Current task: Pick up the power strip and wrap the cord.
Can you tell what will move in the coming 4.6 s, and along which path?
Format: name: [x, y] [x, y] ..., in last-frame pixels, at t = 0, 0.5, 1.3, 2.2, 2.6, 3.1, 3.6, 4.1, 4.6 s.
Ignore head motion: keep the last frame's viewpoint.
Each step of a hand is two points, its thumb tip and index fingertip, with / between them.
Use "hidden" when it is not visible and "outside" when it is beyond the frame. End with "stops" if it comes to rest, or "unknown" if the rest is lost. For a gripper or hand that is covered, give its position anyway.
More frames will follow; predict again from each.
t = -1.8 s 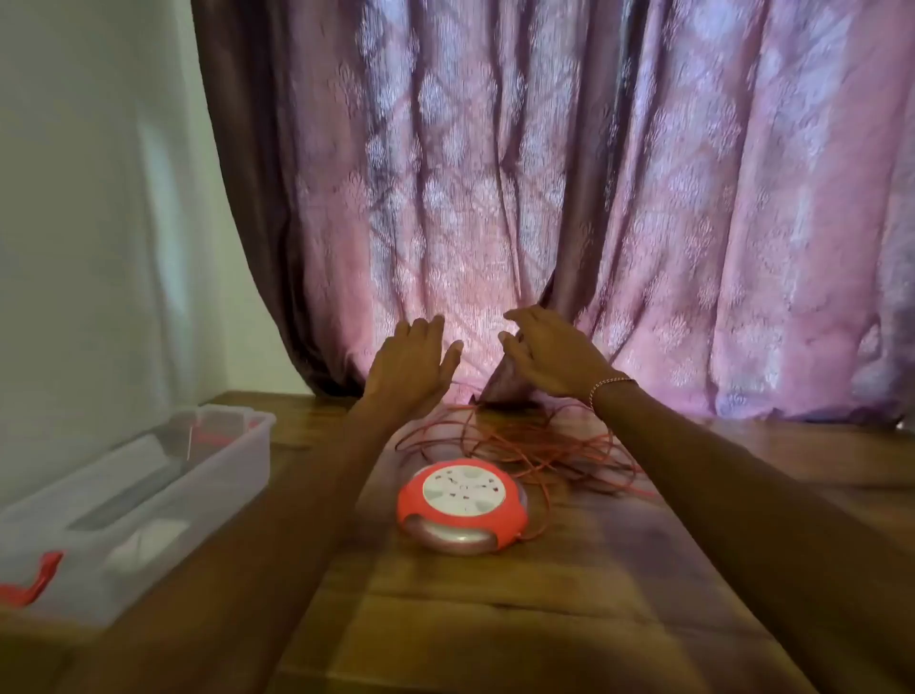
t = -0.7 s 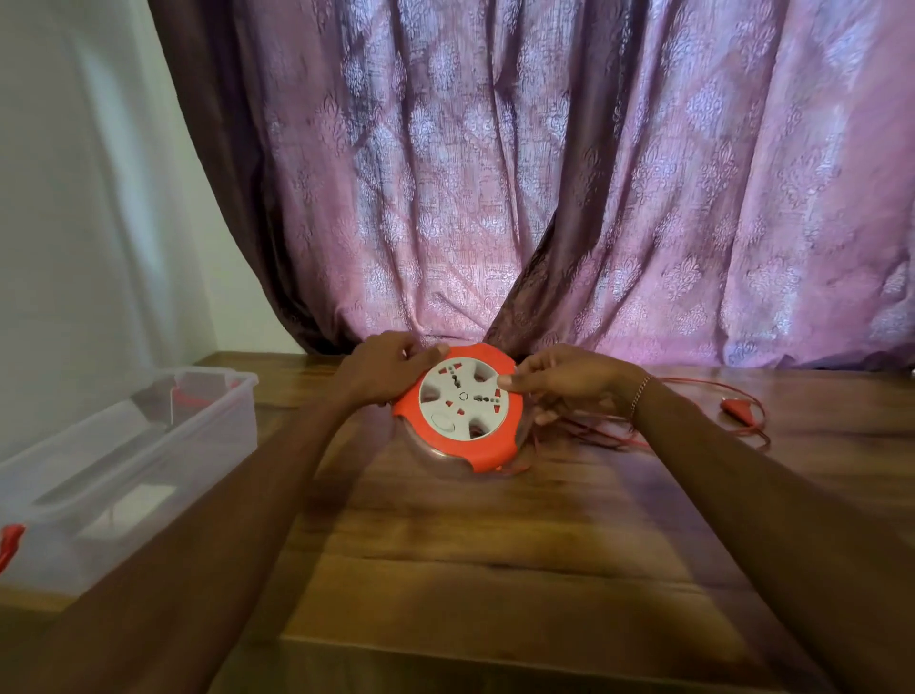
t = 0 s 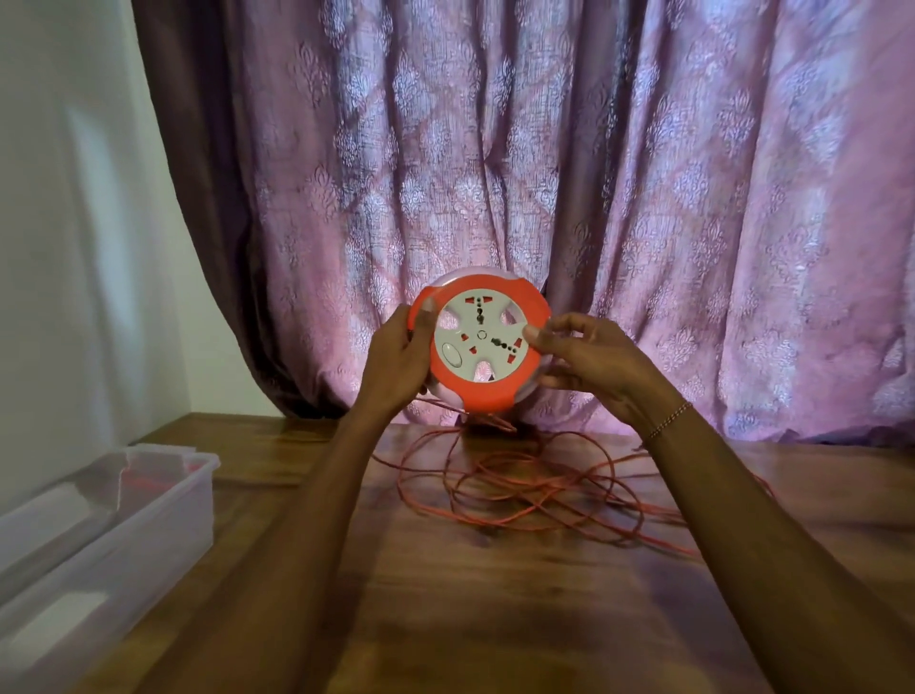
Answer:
orange and white round power strip reel with cord: [482, 338] [479, 326] [476, 323] [480, 322] [476, 316] [481, 315] stops
left hand: [430, 299]/[434, 330] [427, 287]/[431, 321] [425, 279]/[429, 319] [428, 277]/[431, 315] [421, 273]/[428, 307] stops
right hand: [524, 331]/[534, 334] [482, 348]/[465, 296] [483, 306]/[498, 292] [478, 299]/[499, 285] [495, 345]/[455, 314] [462, 308]/[494, 277] [476, 371]/[450, 314] [465, 311]/[492, 276] [495, 359]/[451, 319]

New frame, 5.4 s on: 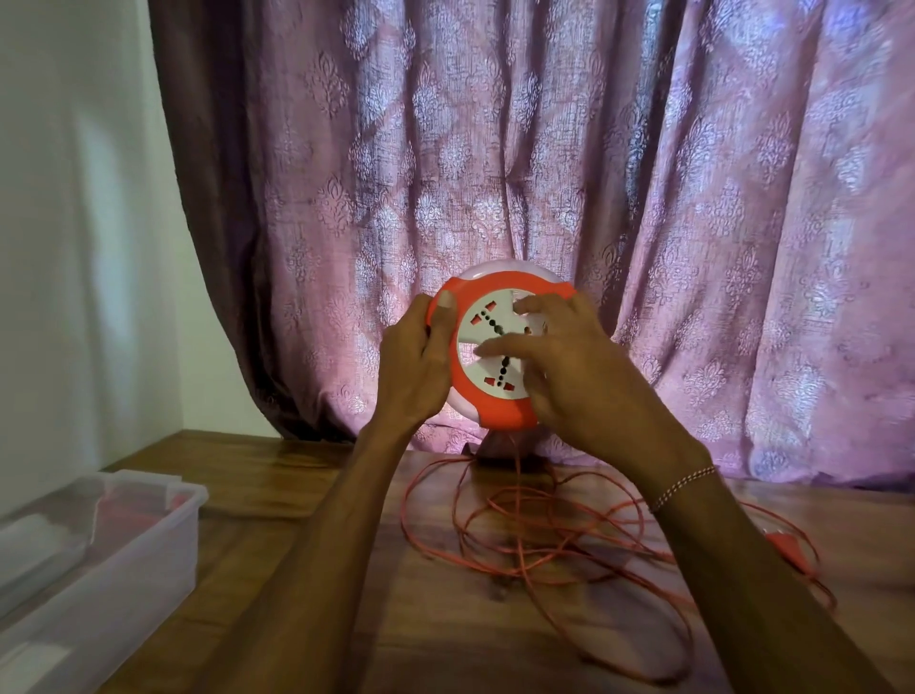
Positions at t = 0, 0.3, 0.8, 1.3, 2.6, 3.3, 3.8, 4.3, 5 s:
right hand: [527, 373]/[485, 347] [515, 388]/[478, 342] [515, 337]/[521, 314] [518, 389]/[481, 338] [488, 350]/[526, 297] [526, 389]/[487, 350] [481, 354]/[524, 300] [530, 400]/[491, 362] [522, 385]/[495, 329]

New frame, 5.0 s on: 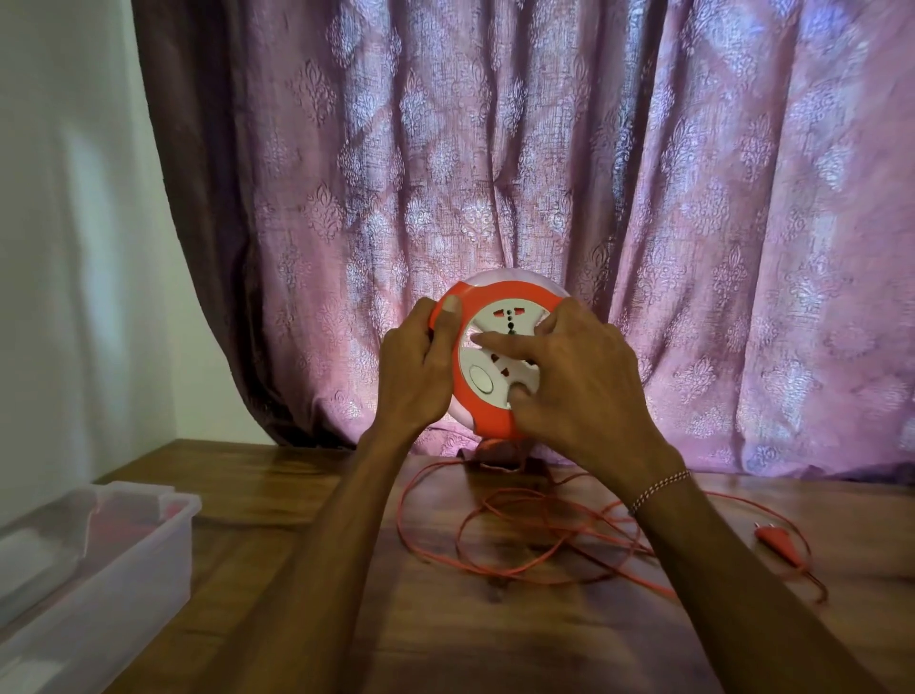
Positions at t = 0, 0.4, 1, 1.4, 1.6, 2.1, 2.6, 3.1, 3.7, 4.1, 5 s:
right hand: [512, 387]/[485, 332] [480, 368]/[509, 311] [521, 401]/[475, 360] [483, 349]/[523, 309] [510, 331]/[524, 313] [501, 378]/[493, 317] [531, 362]/[494, 341] [486, 349]/[513, 293] [522, 394]/[472, 351] [492, 370]/[505, 305] [499, 379]/[490, 313]

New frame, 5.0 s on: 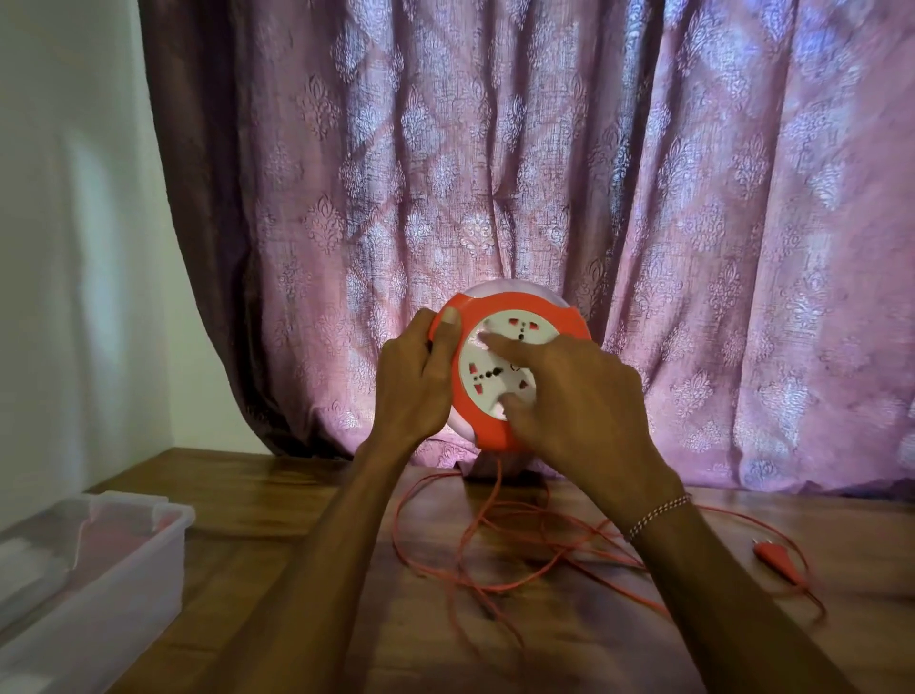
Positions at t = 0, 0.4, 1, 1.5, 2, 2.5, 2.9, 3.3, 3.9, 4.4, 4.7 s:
right hand: [496, 392]/[488, 327] [493, 365]/[521, 328] [512, 399]/[471, 351] [509, 350]/[519, 329] [516, 399]/[481, 343] [520, 365]/[510, 335] [524, 403]/[483, 363] [491, 358]/[516, 313] [519, 406]/[474, 364] [485, 375]/[511, 319] [521, 403]/[481, 380]

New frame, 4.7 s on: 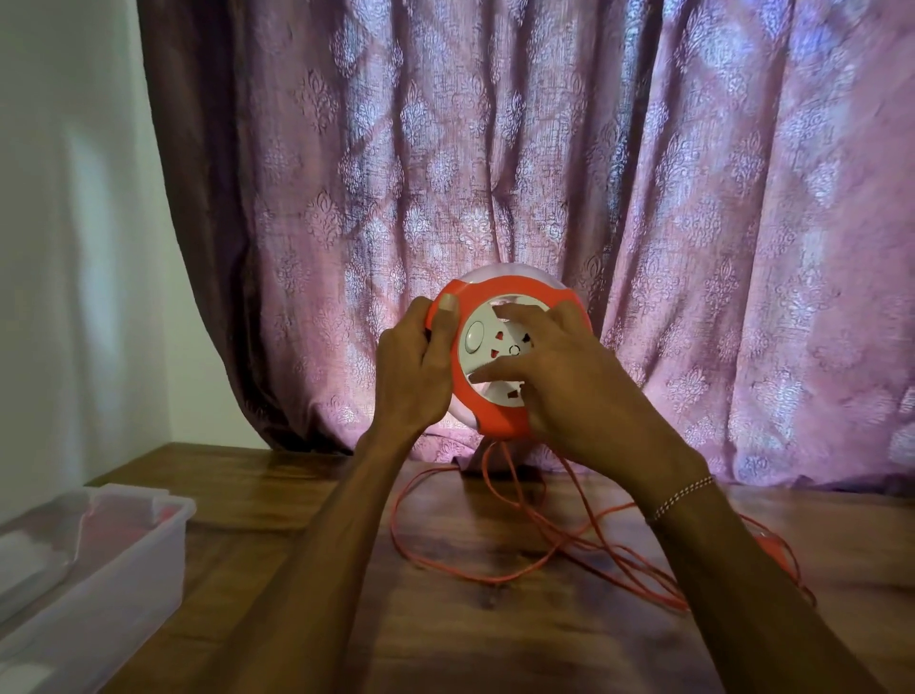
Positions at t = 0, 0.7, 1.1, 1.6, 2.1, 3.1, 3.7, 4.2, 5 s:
right hand: [519, 397]/[479, 374] [482, 358]/[520, 307] [533, 385]/[486, 363] [487, 376]/[505, 310] [526, 376]/[489, 352] [490, 352]/[515, 317] [519, 388]/[485, 341] [491, 383]/[504, 316] [523, 401]/[480, 369]

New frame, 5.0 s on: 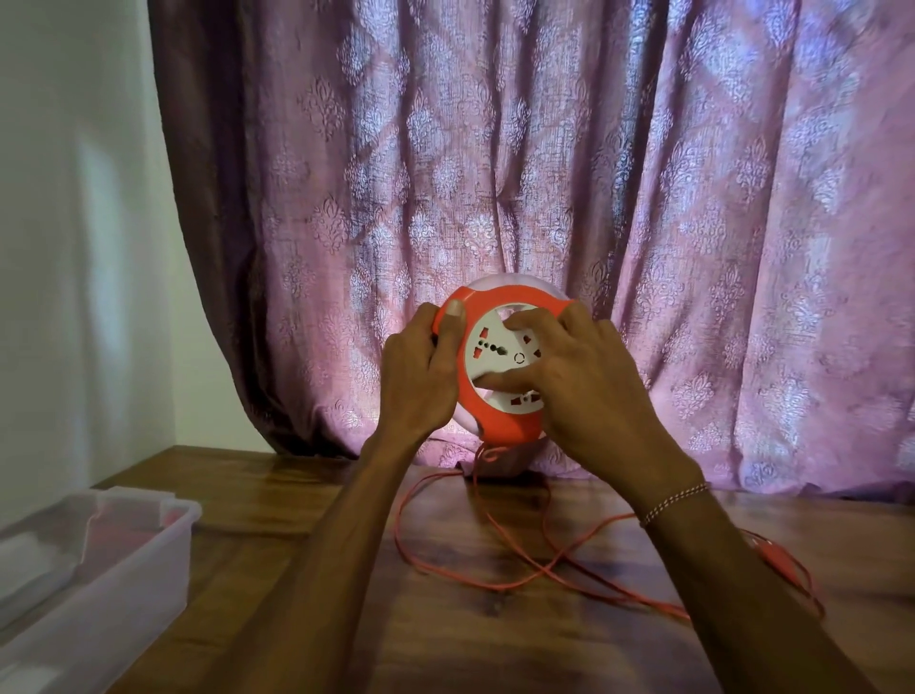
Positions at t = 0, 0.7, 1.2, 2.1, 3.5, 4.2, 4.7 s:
orange and white round power strip reel with cord: [518, 359] [520, 369] [515, 359] [466, 320] [451, 315] [462, 327] [504, 359]
left hand: [455, 300]/[449, 343] [460, 306]/[455, 344] [449, 302]/[449, 345] [386, 283]/[410, 319] [371, 282]/[396, 317] [389, 286]/[404, 328] [443, 298]/[446, 341]
right hand: [527, 406]/[484, 374] [530, 408]/[485, 366] [530, 383]/[483, 349] [501, 413]/[486, 410] [515, 446]/[508, 442] [499, 459]/[528, 459] [546, 389]/[484, 368]

